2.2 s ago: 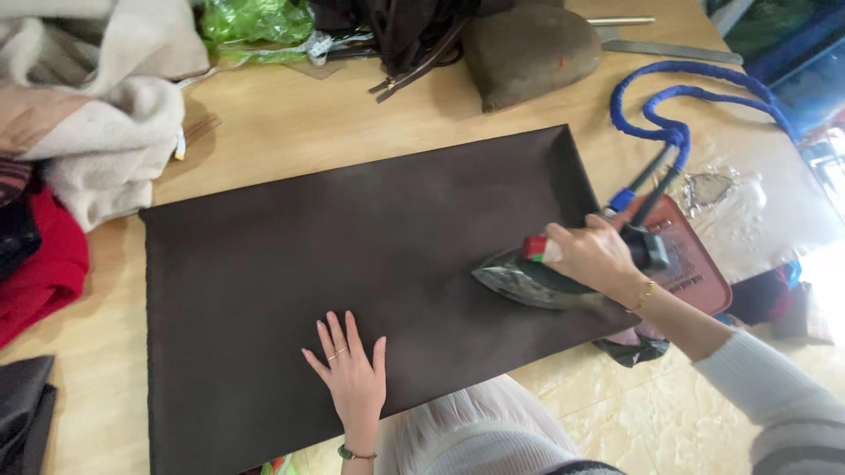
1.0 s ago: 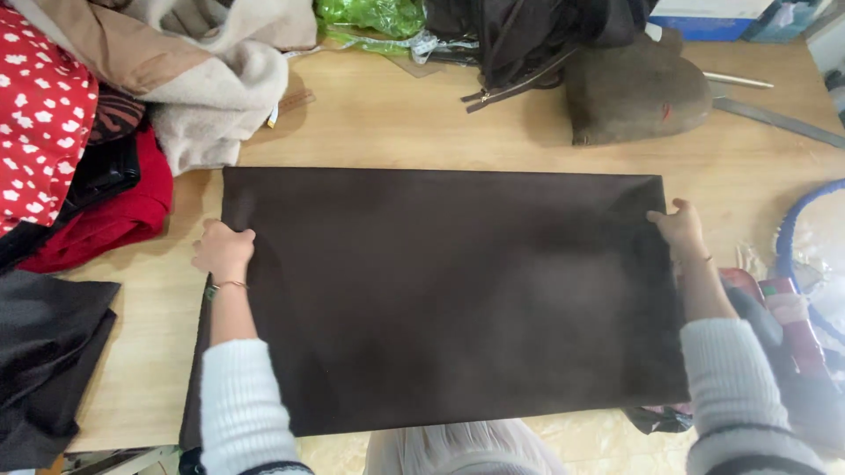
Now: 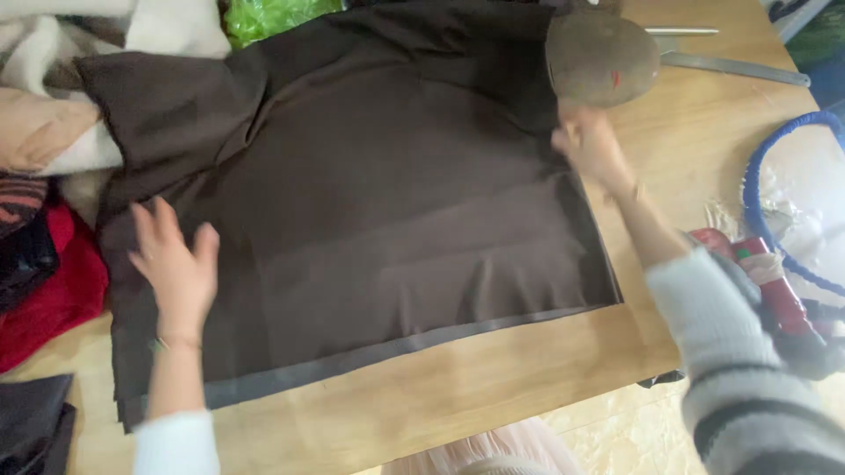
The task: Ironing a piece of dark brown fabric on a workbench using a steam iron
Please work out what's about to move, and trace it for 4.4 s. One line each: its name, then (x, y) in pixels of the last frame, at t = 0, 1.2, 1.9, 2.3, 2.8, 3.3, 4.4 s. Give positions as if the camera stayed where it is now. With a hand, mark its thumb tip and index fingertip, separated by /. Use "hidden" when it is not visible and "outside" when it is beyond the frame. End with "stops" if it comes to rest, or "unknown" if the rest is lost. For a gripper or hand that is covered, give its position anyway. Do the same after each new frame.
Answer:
dark brown fabric piece: (363, 205) (352, 235) stops
steam iron with blue hose: (753, 297) (753, 297) (738, 298) (599, 295) (545, 185) (575, 266) (578, 307)
left hand: (202, 233)/(154, 206) (298, 410)/(272, 379) (540, 371)/(524, 333) (540, 367)/(529, 344) (533, 368)/(529, 349) (539, 372)/(535, 345) (570, 386)/(560, 385)
right hand: (558, 136)/(563, 111) (568, 320)/(573, 290) (732, 262)/(745, 245) (590, 265)/(599, 240) (523, 142)/(550, 147) (545, 245)/(564, 221) (553, 322)/(557, 284)

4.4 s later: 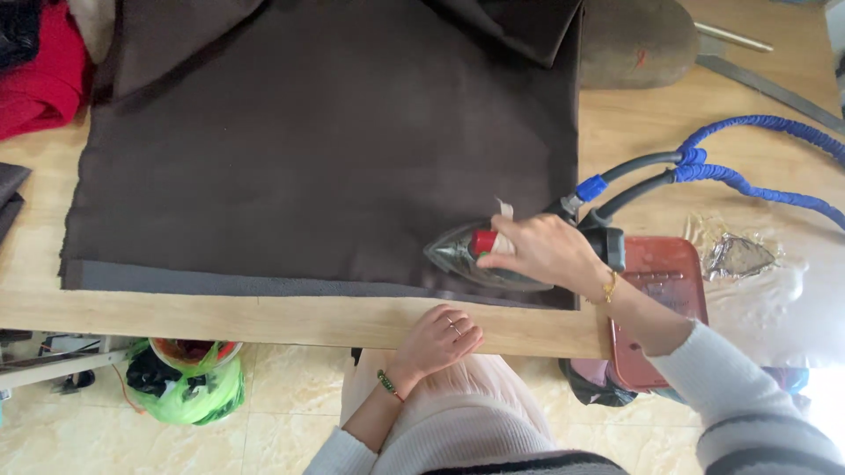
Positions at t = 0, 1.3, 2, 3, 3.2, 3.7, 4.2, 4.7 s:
steam iron with blue hose: (508, 255) (510, 219) (472, 226) (395, 255) (394, 255) (396, 256) (402, 156) (476, 249)
left hand: (481, 337)/(473, 335) (487, 355)/(482, 350) (457, 328)/(436, 290) (450, 339)/(444, 334) (448, 340)/(444, 342) (441, 341)/(438, 345) (437, 352)/(437, 343) (454, 345)/(458, 347)
right hand: (481, 263)/(500, 233) (482, 221)/(501, 192) (439, 216)/(472, 196) (362, 264)/(387, 230) (362, 262)/(388, 230) (366, 262)/(394, 231) (363, 148)/(391, 126) (445, 251)/(465, 216)

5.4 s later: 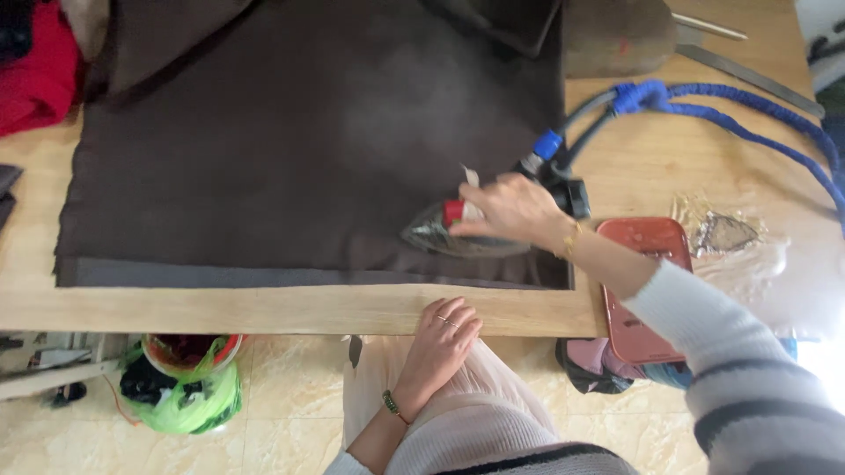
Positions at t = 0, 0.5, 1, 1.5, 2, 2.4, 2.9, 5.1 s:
steam iron with blue hose: (485, 222) (510, 241) (512, 240) (478, 125) (389, 240) (298, 148) (252, 224) (183, 173)
left hand: (475, 328)/(478, 326) (479, 330)/(483, 326) (479, 324)/(481, 306) (455, 335)/(444, 300) (422, 311)/(422, 305) (336, 311)/(340, 299) (222, 288)/(228, 280) (213, 177)/(139, 120)
right hand: (453, 231)/(471, 194) (476, 240)/(499, 208) (480, 241)/(509, 217) (443, 101)/(473, 90) (356, 241)/(385, 211) (256, 126)/(300, 110) (220, 219)/(235, 203) (259, 5)/outside

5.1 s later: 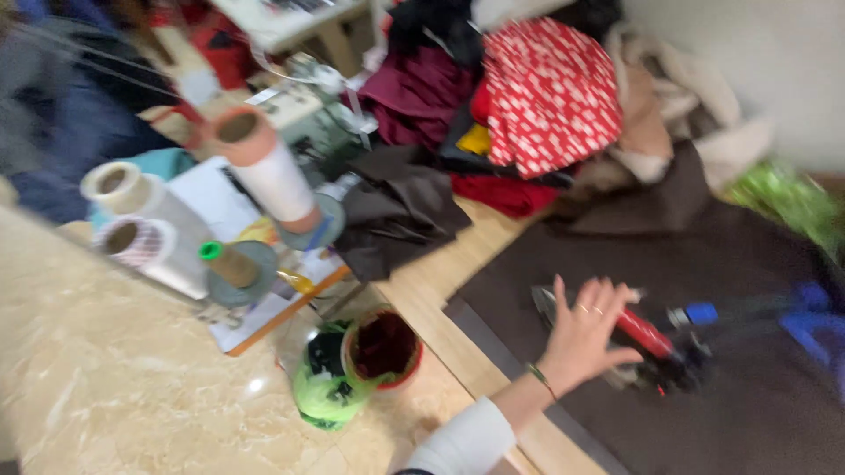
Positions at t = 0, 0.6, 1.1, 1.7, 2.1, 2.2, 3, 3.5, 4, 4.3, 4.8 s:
steam iron with blue hose: (621, 340) (599, 323) (567, 314) (537, 302) (534, 312) (536, 313) (560, 314) (571, 260) (630, 392) (637, 422) (623, 400)
left hand: (644, 362)/(624, 291) (544, 423)/(540, 378) (536, 417)/(537, 395) (534, 424)/(540, 401) (533, 425)/(540, 404) (533, 425)/(540, 405) (529, 426)/(535, 406) (538, 425)/(536, 379) (536, 423)/(539, 385) (530, 422)/(534, 401) (529, 422)/(531, 403)
right hand: (785, 293)/(789, 272) (574, 294)/(603, 295) (539, 290)/(570, 289) (506, 280)/(540, 277) (504, 291)/(536, 283) (506, 289)/(536, 282) (527, 293)/(561, 288) (544, 237)/(576, 236) (594, 377)/(628, 368) (596, 404)/(642, 418) (581, 381)/(630, 397)

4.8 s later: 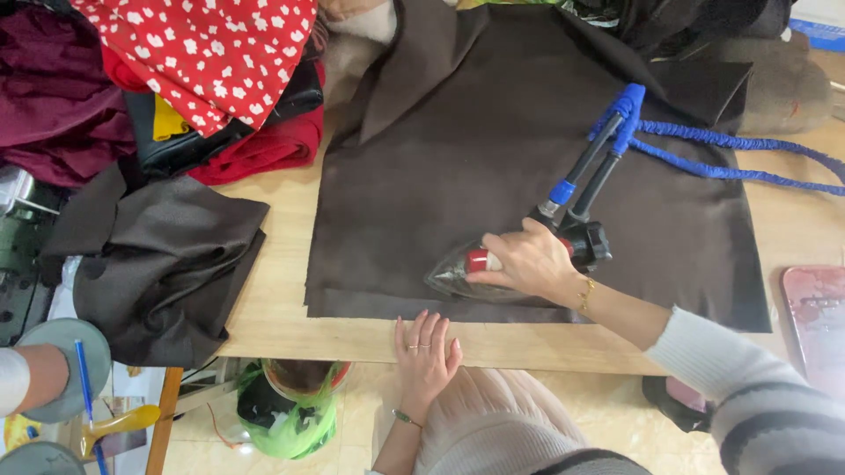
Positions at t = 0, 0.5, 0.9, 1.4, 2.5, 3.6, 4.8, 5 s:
steam iron with blue hose: (506, 267) (525, 154) (584, 246) (625, 242) (683, 255) (725, 220) (735, 284) (732, 291)
left hand: (454, 338)/(445, 322) (463, 333)/(440, 298) (471, 328)/(456, 299) (537, 324)/(526, 285) (567, 321)/(565, 284) (588, 316)/(589, 283) (592, 309)/(588, 278) (591, 310)/(588, 281)
right hand: (467, 277)/(508, 258) (485, 155)/(511, 127) (543, 250)/(572, 223) (579, 242)/(619, 222) (643, 264)/(676, 238) (685, 212)/(725, 196) (712, 302)/(733, 272) (705, 305)/(737, 278)

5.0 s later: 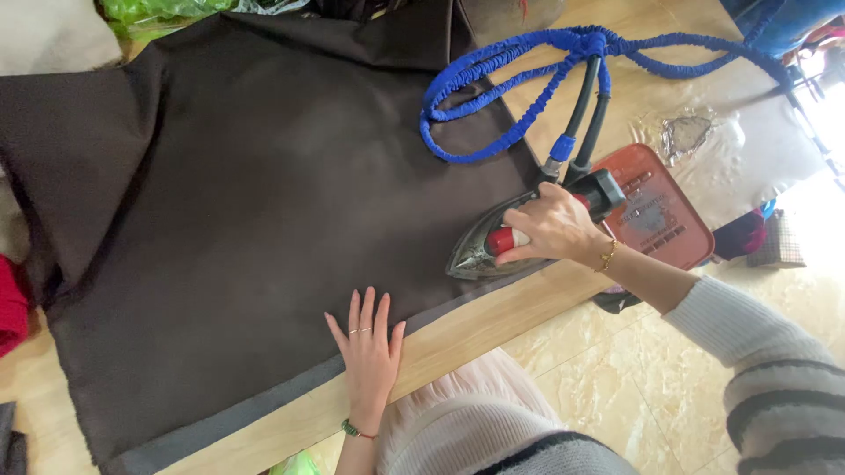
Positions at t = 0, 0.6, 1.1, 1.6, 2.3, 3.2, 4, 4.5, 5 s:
dark brown fabric piece: (284, 224) (284, 224) (284, 224) (289, 213) (301, 203) (356, 197) (295, 130) (438, 309) (216, 15)
steam iron with blue hose: (522, 235) (461, 266) (455, 273) (487, 270) (659, 223) (602, 348) stops
left hand: (402, 322)/(386, 295) (331, 346)/(306, 330) (251, 383)/(221, 376) (139, 434)/(79, 464) (152, 344)/(142, 348) (373, 290)/(354, 280) (227, 395)/(227, 380) outside/(82, 454) outside
right hand: (499, 264)/(518, 222) (442, 289)/(467, 247) (441, 289)/(462, 245) (490, 250)/(488, 249) (623, 221)/(626, 172) outside (629, 6)/outside unknown

